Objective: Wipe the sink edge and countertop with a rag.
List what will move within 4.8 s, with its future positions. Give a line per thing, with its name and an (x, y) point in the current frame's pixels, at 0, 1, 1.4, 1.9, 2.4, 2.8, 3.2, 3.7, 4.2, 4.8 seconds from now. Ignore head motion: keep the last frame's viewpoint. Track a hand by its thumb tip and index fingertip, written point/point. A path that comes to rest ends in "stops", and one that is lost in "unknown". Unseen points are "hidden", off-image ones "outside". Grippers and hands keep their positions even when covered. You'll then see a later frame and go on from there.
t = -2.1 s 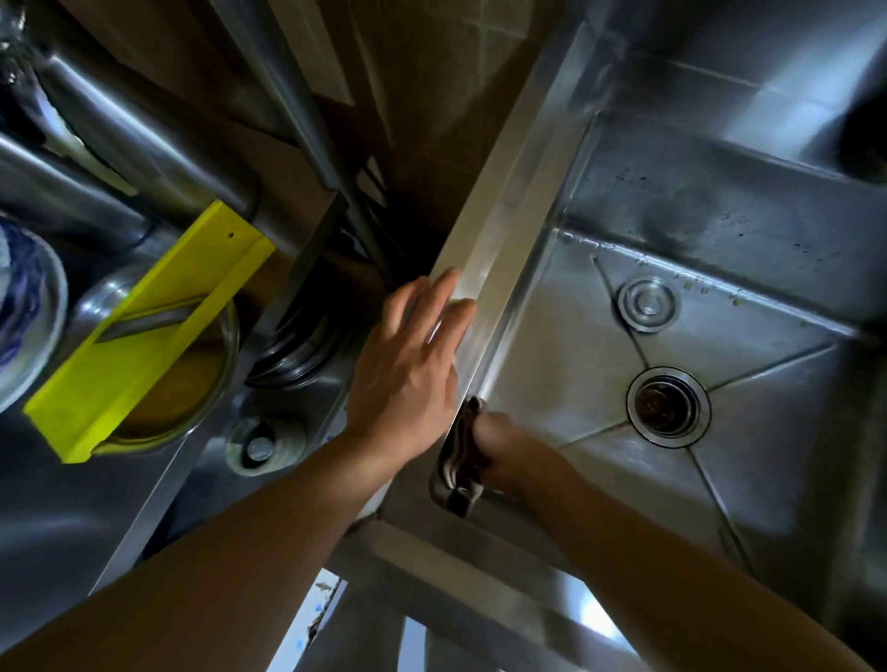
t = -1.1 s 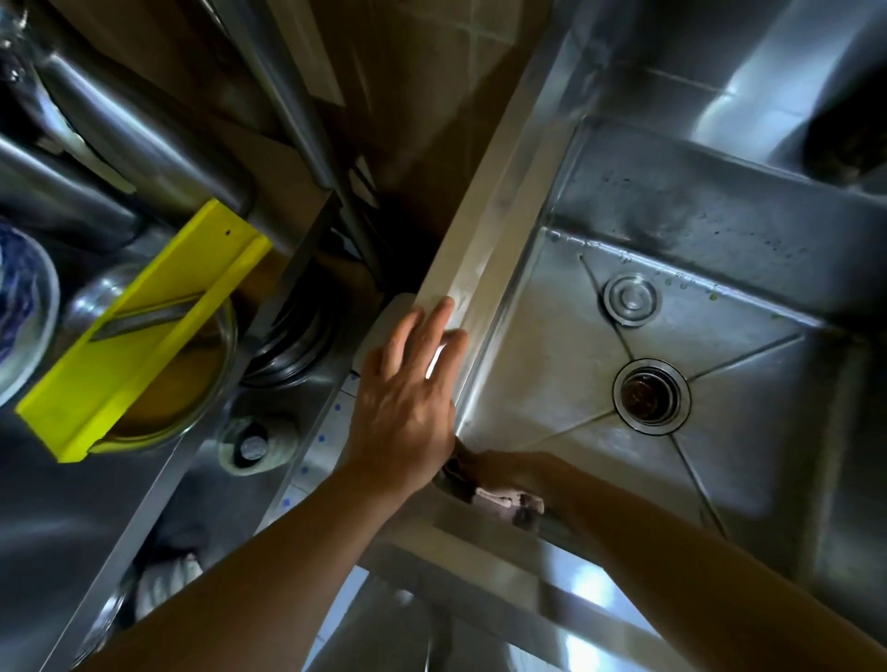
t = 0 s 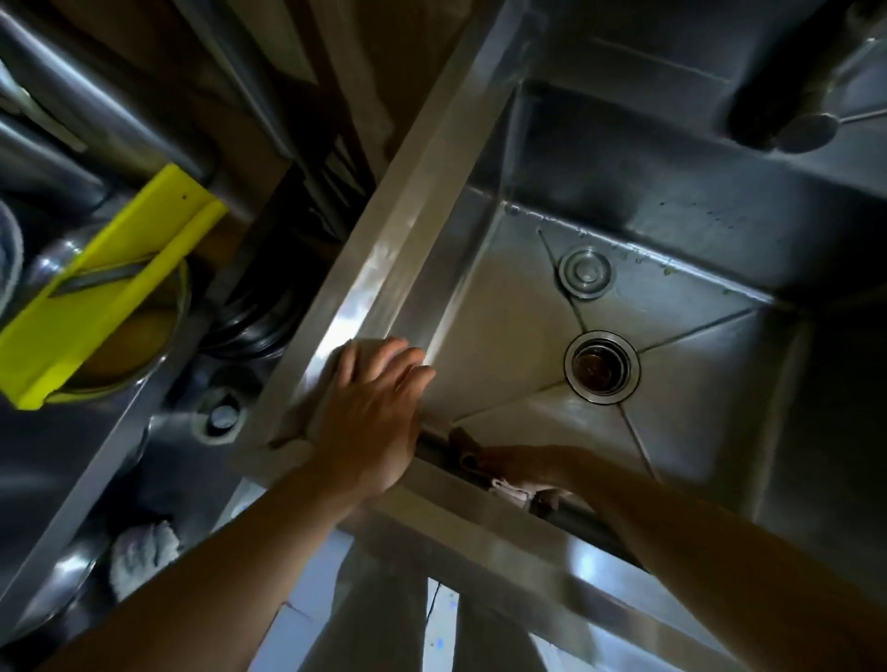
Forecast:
gray-brown rag: (499, 478) (578, 522) (641, 557) (658, 557) (697, 575) (700, 567) (799, 630) (725, 574) (881, 654) outside
left hand: (407, 407)/(426, 374) (501, 442)/(487, 454) (596, 459)/(573, 447) (603, 478)/(590, 463) (662, 509)/(641, 502) (657, 510)/(644, 489) (714, 537)/(693, 536) (715, 527)/(700, 542) (721, 516)/(712, 515) outside
right hand: (466, 455)/(476, 463) (566, 510)/(542, 498) (619, 530)/(591, 518) (649, 549)/(633, 549) (690, 556)/(677, 550) (709, 561)/(711, 551) (778, 609)/(769, 615) (727, 568)/(733, 572) (879, 626)/(866, 642) outside

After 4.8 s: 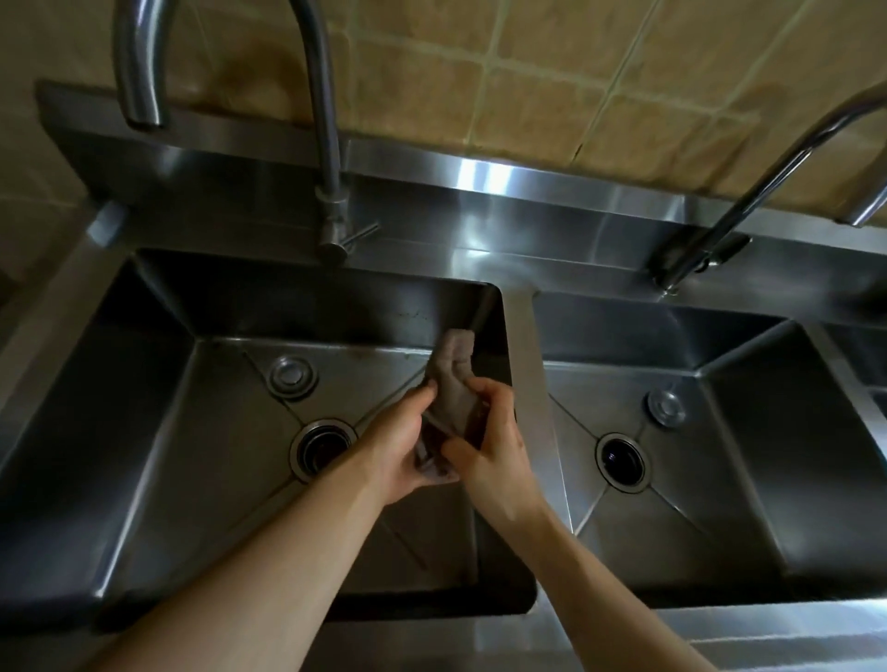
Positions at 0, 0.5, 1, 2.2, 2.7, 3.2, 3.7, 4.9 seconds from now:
gray-brown rag: (450, 399) (458, 368) (489, 306) (481, 356) (479, 388) (485, 402) (491, 442) (507, 533)
left hand: (437, 385)/(459, 394) (446, 333)/(455, 334) (490, 308)/(488, 305) (487, 360)/(483, 344) (482, 384)/(475, 373) (491, 398)/(487, 386) (491, 431)/(490, 419) (507, 498)/(494, 464)
right hand: (446, 440)/(459, 385) (511, 340)/(533, 312) (510, 323)/(524, 299) (523, 346)/(527, 317) (529, 344)/(532, 316) (526, 367)/(535, 337) (531, 372)/(535, 343) (552, 438)/(563, 410)

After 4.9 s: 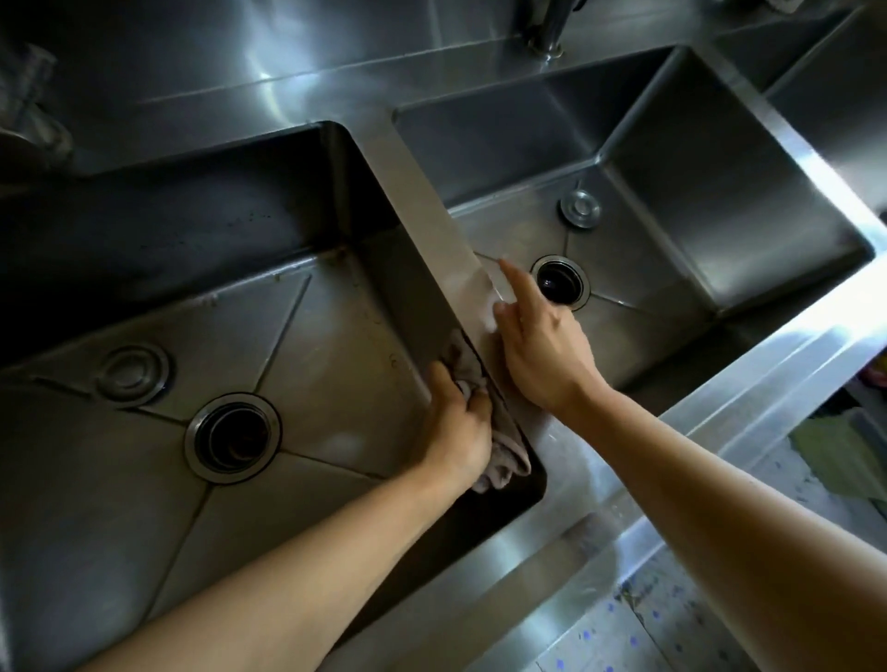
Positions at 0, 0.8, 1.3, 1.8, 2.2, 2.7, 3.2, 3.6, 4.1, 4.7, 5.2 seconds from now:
gray-brown rag: (488, 423) (487, 482) (475, 480) (474, 487) (411, 449) (313, 283) (308, 223) (291, 176) (98, 212) (268, 193) (216, 237)
left hand: (472, 388)/(441, 357) (500, 459)/(503, 456) (475, 468)/(467, 461) (481, 465)/(481, 464) (417, 409)/(425, 400) (293, 244)/(316, 249) (211, 240)/(212, 218) (60, 292)/outside (22, 322)/outside outside outside
right hand: (496, 297)/(494, 257) (498, 311)/(497, 306) (499, 321)/(500, 314) (503, 323)/(506, 318) (479, 331)/(487, 290) (340, 221)/(330, 189) (315, 211)/(329, 193) (295, 174)/(312, 158) (109, 234)/(102, 190) (258, 201)/(298, 177) (206, 245)/(255, 222)

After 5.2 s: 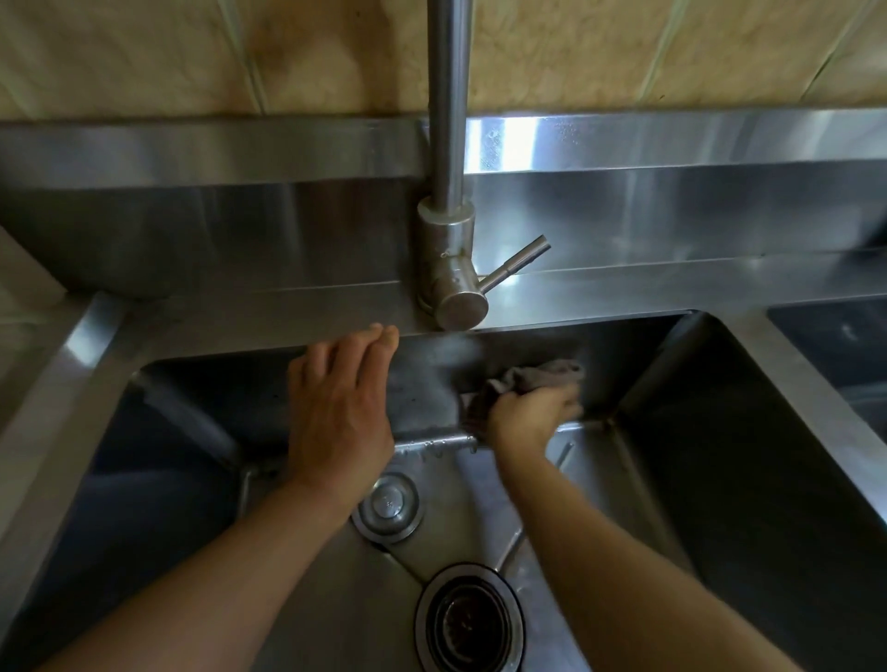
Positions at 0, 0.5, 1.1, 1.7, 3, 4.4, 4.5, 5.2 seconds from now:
gray-brown rag: (516, 388) (468, 408) (566, 416) (490, 429) (341, 411) (271, 429) (277, 439) (264, 456)
left hand: (366, 400)/(384, 331) (364, 415)/(382, 334) (363, 411)/(385, 330) (312, 416)/(350, 331) (228, 423)/(257, 328) (109, 456)/(126, 388) (102, 434)/(123, 365) (104, 433)/(121, 359)
right hand: (508, 395)/(554, 380) (477, 404)/(512, 392) (547, 411)/(553, 414) (483, 420)/(509, 434) (343, 397)/(337, 385) (255, 428)/(256, 424) (268, 438)/(253, 436) (255, 468)/(257, 457)

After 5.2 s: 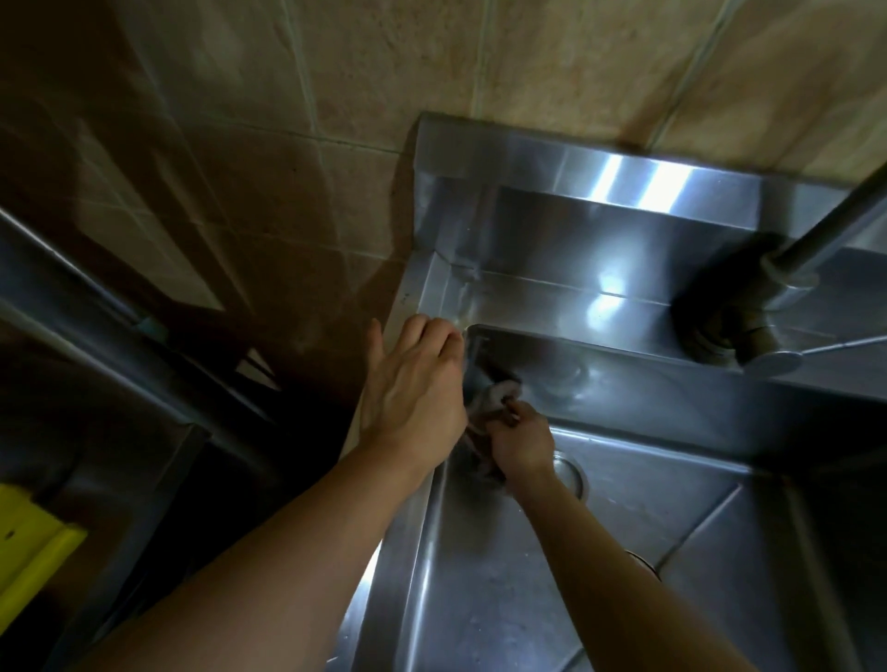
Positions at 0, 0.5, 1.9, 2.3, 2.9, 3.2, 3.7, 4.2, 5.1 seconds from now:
gray-brown rag: (492, 413) (461, 435) outside outside outside outside outside outside outside
left hand: (459, 377)/(467, 320) (440, 390)/(453, 345) (397, 564)/(407, 492) (374, 655)/(386, 550) (358, 652)/(387, 549) outside/(402, 559) outside outside outside
right hand: (486, 421)/(483, 411) (449, 458)/(448, 427) outside outside outside outside outside outside outside

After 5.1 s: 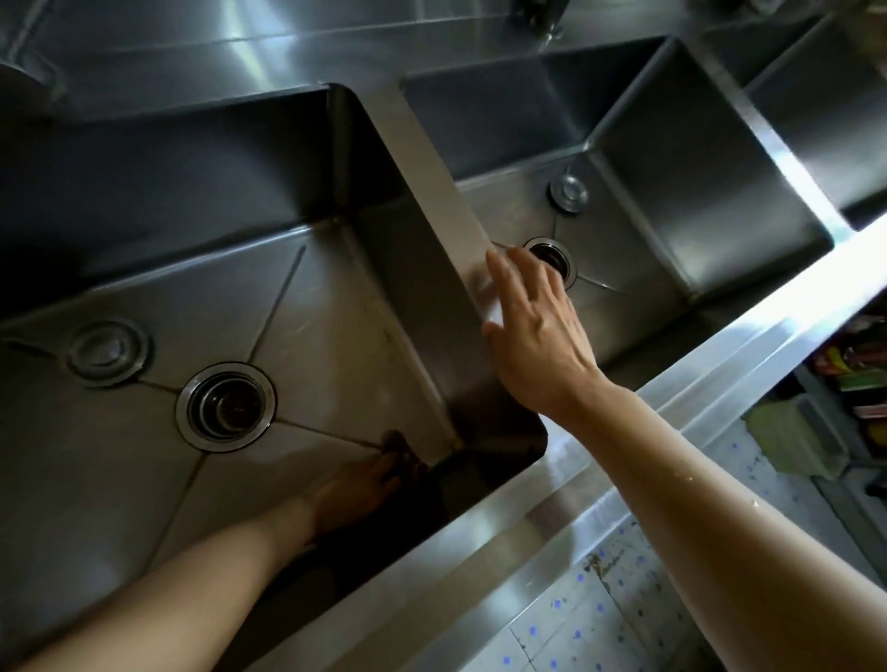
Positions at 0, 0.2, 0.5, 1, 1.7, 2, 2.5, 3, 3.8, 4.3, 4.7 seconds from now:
gray-brown rag: (395, 471) (438, 438) (450, 426) (425, 397) (365, 262) (344, 235) (304, 239) (247, 245) (261, 262) (262, 266) (272, 276)
left hand: (413, 470)/(410, 454) (450, 429)/(450, 419) (444, 454)/(441, 452) (425, 425)/(418, 412) (371, 269)/(364, 237) (337, 233)/(341, 225) (297, 247)/(288, 226) (223, 304)/(223, 250) (160, 369)/(74, 322) (198, 382)/(198, 375) (190, 380)/(208, 368)
right hand: (481, 318)/(492, 241) (476, 313)/(478, 256) (487, 307)/(479, 268) (448, 255)/(447, 201) (409, 190)/(408, 154) (413, 196)/(409, 153) (413, 222)/(407, 149) (305, 278)/(289, 207) (274, 277)/(258, 229) (279, 288)/(267, 230) (285, 273)/(274, 232)

